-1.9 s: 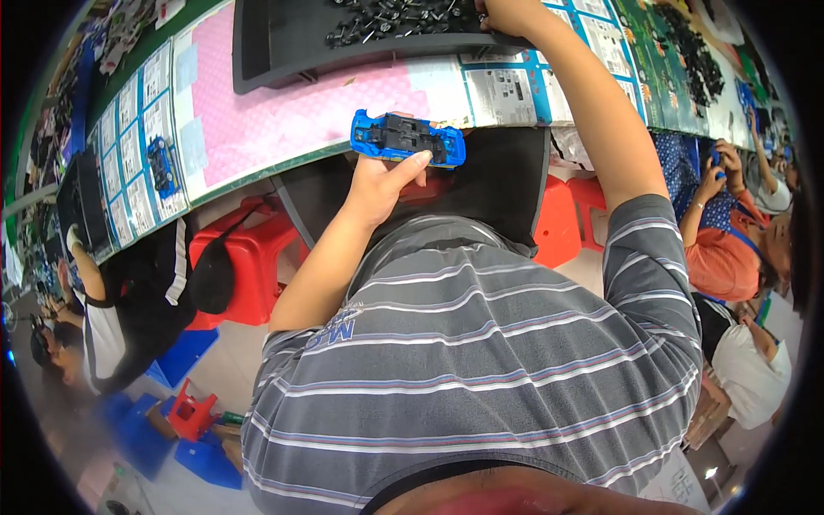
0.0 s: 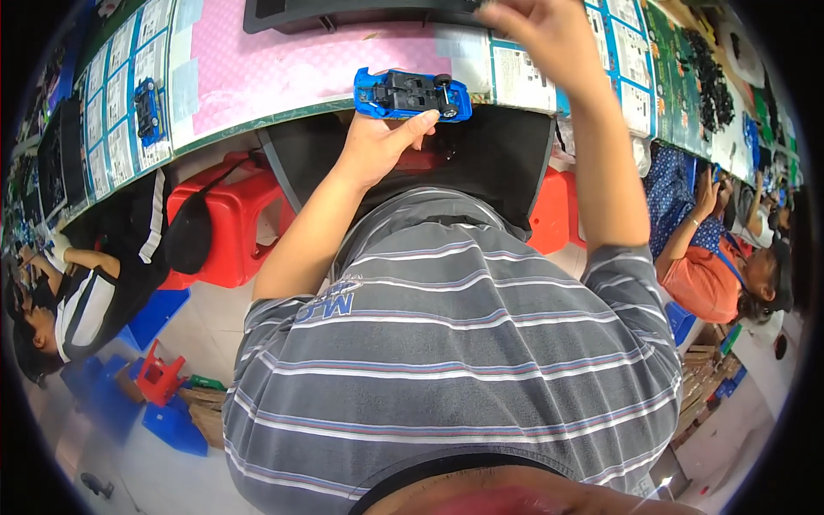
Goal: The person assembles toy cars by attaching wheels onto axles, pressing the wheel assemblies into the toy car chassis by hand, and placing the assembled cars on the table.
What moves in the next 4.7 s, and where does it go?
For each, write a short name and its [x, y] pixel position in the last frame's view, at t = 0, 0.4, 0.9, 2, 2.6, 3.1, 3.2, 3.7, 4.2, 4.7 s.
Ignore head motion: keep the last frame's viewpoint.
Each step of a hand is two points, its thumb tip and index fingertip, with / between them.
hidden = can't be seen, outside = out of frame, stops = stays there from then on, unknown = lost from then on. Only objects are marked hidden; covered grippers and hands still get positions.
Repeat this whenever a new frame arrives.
blue toy car: [412, 95] [401, 92] [276, 102] [179, 97] stops
blue toy car: hidden hidden hidden hidden hidden [659, 82] [643, 67] [466, 108] [413, 95] [400, 95]
axle with black wheels: [445, 97] [378, 93] [309, 96] hidden hidden hidden hidden hidden hidden hidden
axle with black wheels: [479, 6] [389, 91] [248, 103] hidden hidden hidden hidden hidden hidden hidden
left hand: [431, 115]/[425, 99] [425, 129]/[426, 117] [280, 111]/[273, 85] [191, 106]/[161, 125] [259, 106]/[228, 98] [380, 87]/[374, 78] [396, 100]/[393, 91] [471, 102]/[472, 91] [417, 93]/[415, 68] [411, 94]/[406, 72]
right hand: [491, 13]/outside [398, 114]/[398, 71] [487, 57]/[497, 60] [487, 57]/[495, 58] [506, 66]/[510, 63] [661, 90]/[677, 88] [643, 82]/[660, 83] [483, 145]/[498, 97] [499, 7]/[523, 0] [479, 73]/[488, 42]

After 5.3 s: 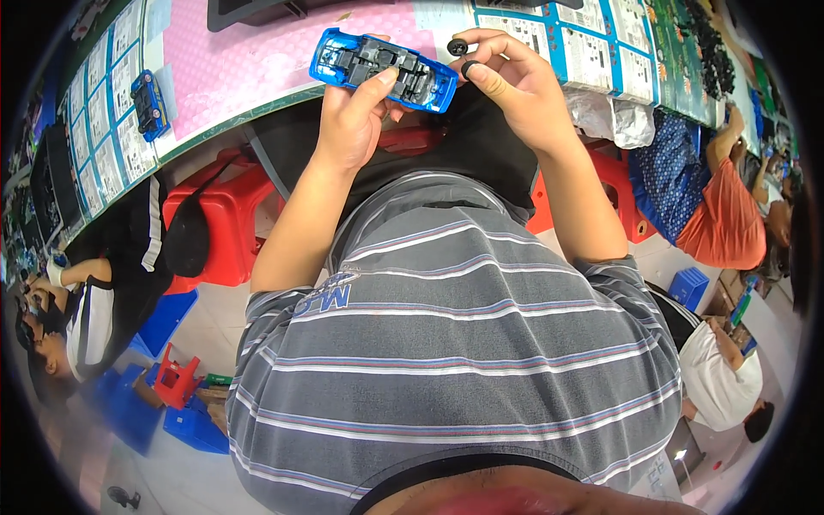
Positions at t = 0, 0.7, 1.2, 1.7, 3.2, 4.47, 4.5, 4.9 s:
blue toy car: [384, 71] [414, 122] [403, 124] [406, 128] [412, 134] stops
axle with black wheels: [463, 58] [450, 83] [441, 94] [441, 96] [443, 71] [447, 105] [449, 103] [450, 114]
left hand: [384, 70]/[388, 43] [423, 130]/[434, 77] [415, 130]/[425, 77] [422, 136]/[430, 79] [426, 142]/[436, 96] [427, 140]/[434, 105] [427, 140]/[433, 103] [427, 142]/[431, 93]
right hand: [470, 73]/[473, 62] [453, 91]/[440, 67] [448, 98]/[434, 72] [443, 102]/[443, 100] [440, 78]/[451, 54] [451, 107]/[436, 96] [451, 110]/[437, 99] [453, 121]/[442, 110]

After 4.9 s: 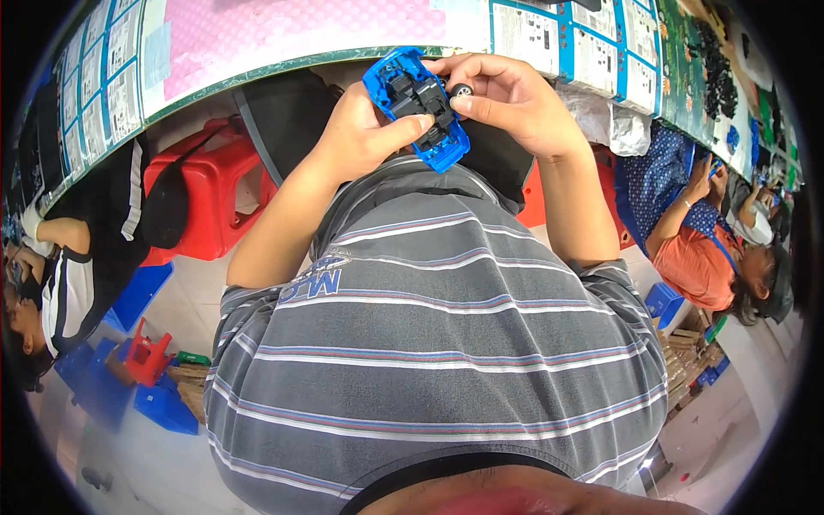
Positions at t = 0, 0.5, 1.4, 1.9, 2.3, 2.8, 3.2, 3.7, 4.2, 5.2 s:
blue toy car: [416, 109] [413, 98] [402, 64] [385, 34] [388, 23] [405, 31] [397, 40] [199, 68] [105, 96] [105, 84]
blue toy car: hidden hidden [669, 68] [669, 68] [669, 68] [669, 68] [669, 68] [669, 68] [669, 68] [411, 70]
axle with black wheels: [458, 93] [451, 78] [430, 79] [422, 63] [427, 51] [360, 53] [313, 59] [263, 71] hidden hidden
axle with black wheels: hidden hidden hidden hidden hidden [414, 6] [382, 40] [204, 55] hidden hidden
left hand: [431, 119]/[440, 71] [422, 108]/[434, 63] [407, 71]/[402, 36] [393, 52]/[388, 25] [392, 42]/[392, 14] [417, 63]/[411, 33] [426, 69]/[422, 49] [222, 55]/[227, 47] [98, 94]/[106, 91] [427, 52]/[442, 36]
right hand: [461, 100]/[451, 88] [460, 86]/[452, 83] [430, 106]/[450, 56] outside outside [428, 38]/[438, 6] [394, 65]/[405, 28] [495, 11]/[503, 15] [526, 12]/[532, 13] outside

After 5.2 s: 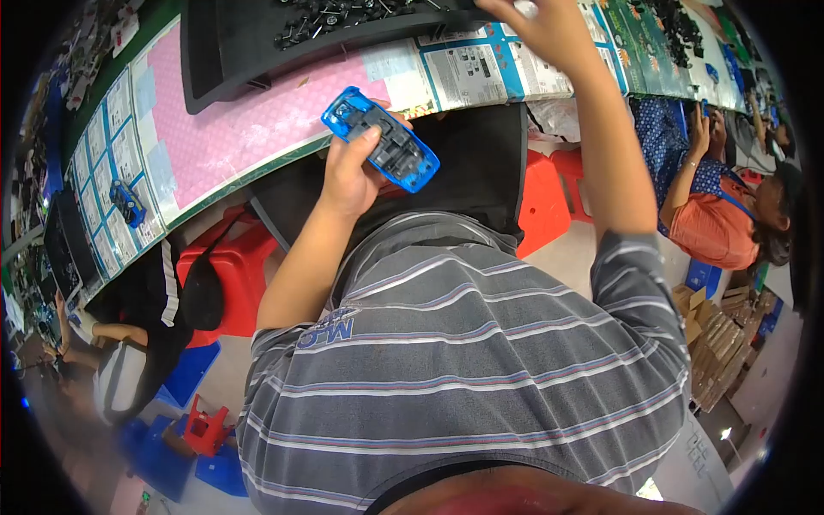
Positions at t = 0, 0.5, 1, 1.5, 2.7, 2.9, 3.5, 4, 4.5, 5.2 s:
blue toy car: [380, 139] [360, 146] [367, 126] [353, 131] [375, 133] [379, 137] [286, 160] [156, 188] [158, 177] [140, 175]
blue toy car: hidden hidden hidden hidden hidden hidden hidden [603, 45] [603, 45] [625, 46]
axle with black wheels: hidden hidden [394, 129] [385, 133] [407, 139] [385, 142] [324, 155] [184, 180] hidden hidden
axle with black wheels: hidden hidden hidden hidden [376, 94] [355, 127] [261, 154] [146, 180] hidden hidden
left hand: [376, 129]/[389, 106] [343, 145]/[352, 119] [366, 131]/[361, 108] [346, 138]/[341, 106] [385, 139]/[378, 118] [394, 144]/[383, 115] [291, 161]/[284, 144] [158, 184]/[157, 180] [183, 169]/[161, 189] [159, 173]/[133, 184]
right hand: [491, 2]/outside outside [399, 152]/[403, 119] outside [376, 96]/[386, 85] [354, 116]/[368, 100] [458, 50]/[469, 55] [465, 55]/[475, 60] [468, 57]/[473, 60] [612, 53]/[634, 60]

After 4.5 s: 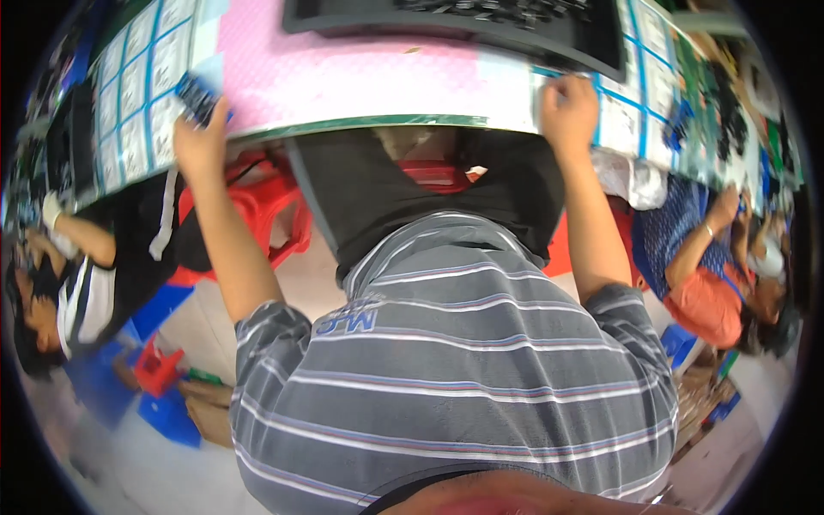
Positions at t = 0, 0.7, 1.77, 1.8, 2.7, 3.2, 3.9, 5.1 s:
blue toy car: [201, 99] [171, 95] [161, 103] stops
blue toy car: [677, 125] [682, 121] [463, 158] [463, 155] [467, 132] [450, 136] [448, 126] [218, 113]
axle with black wheels: hidden hidden [534, 6] [547, 5] [482, 134] [472, 136] hidden [234, 119]
axle with black wheels: hidden hidden hidden hidden hidden hidden [438, 121] [204, 97]
left hand: [225, 100]/[191, 116] [199, 96]/[164, 101] [453, 152]/[455, 129] [452, 149]/[454, 126] [462, 128]/[454, 102] [448, 131]/[444, 102] [468, 155]/[468, 121] [213, 105]/[194, 116]
right hand: [554, 85]/[558, 89] [667, 120]/[682, 132] [546, 5]/[552, 4] [556, 6]/[562, 5] [563, 52]/[573, 36] [555, 7]/outside [434, 155]/[450, 97] [564, 76]/[569, 75]

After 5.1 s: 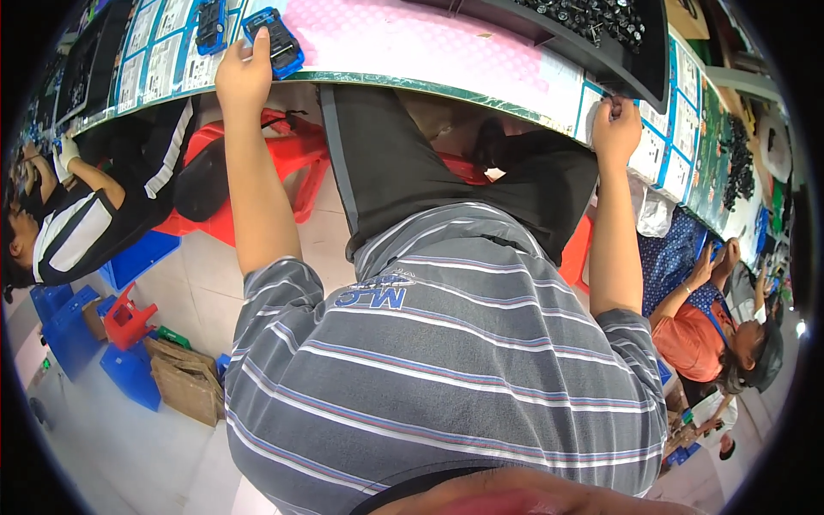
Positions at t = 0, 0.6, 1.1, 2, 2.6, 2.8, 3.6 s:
blue toy car: [273, 42] [255, 37] [238, 12] [245, 12] stops
blue toy car: hidden hidden hidden [734, 234] [734, 234] [707, 162] [579, 125]
axle with black wheels: [285, 55] [261, 52] hidden hidden hidden hidden hidden
left hand: [271, 33]/[242, 43] [277, 53]/[251, 58] [249, 35]/[217, 44] [375, 44]/[372, 38] [374, 49]/[372, 43] [376, 44]/[373, 38] [523, 108]/[533, 111]
right hand: [610, 100]/[614, 101] [610, 103]/[615, 103] [611, 103]/[615, 103] [600, 99]/[603, 100] [649, 125]/[658, 122] [700, 161]/[718, 162] [622, 52]/[633, 33]

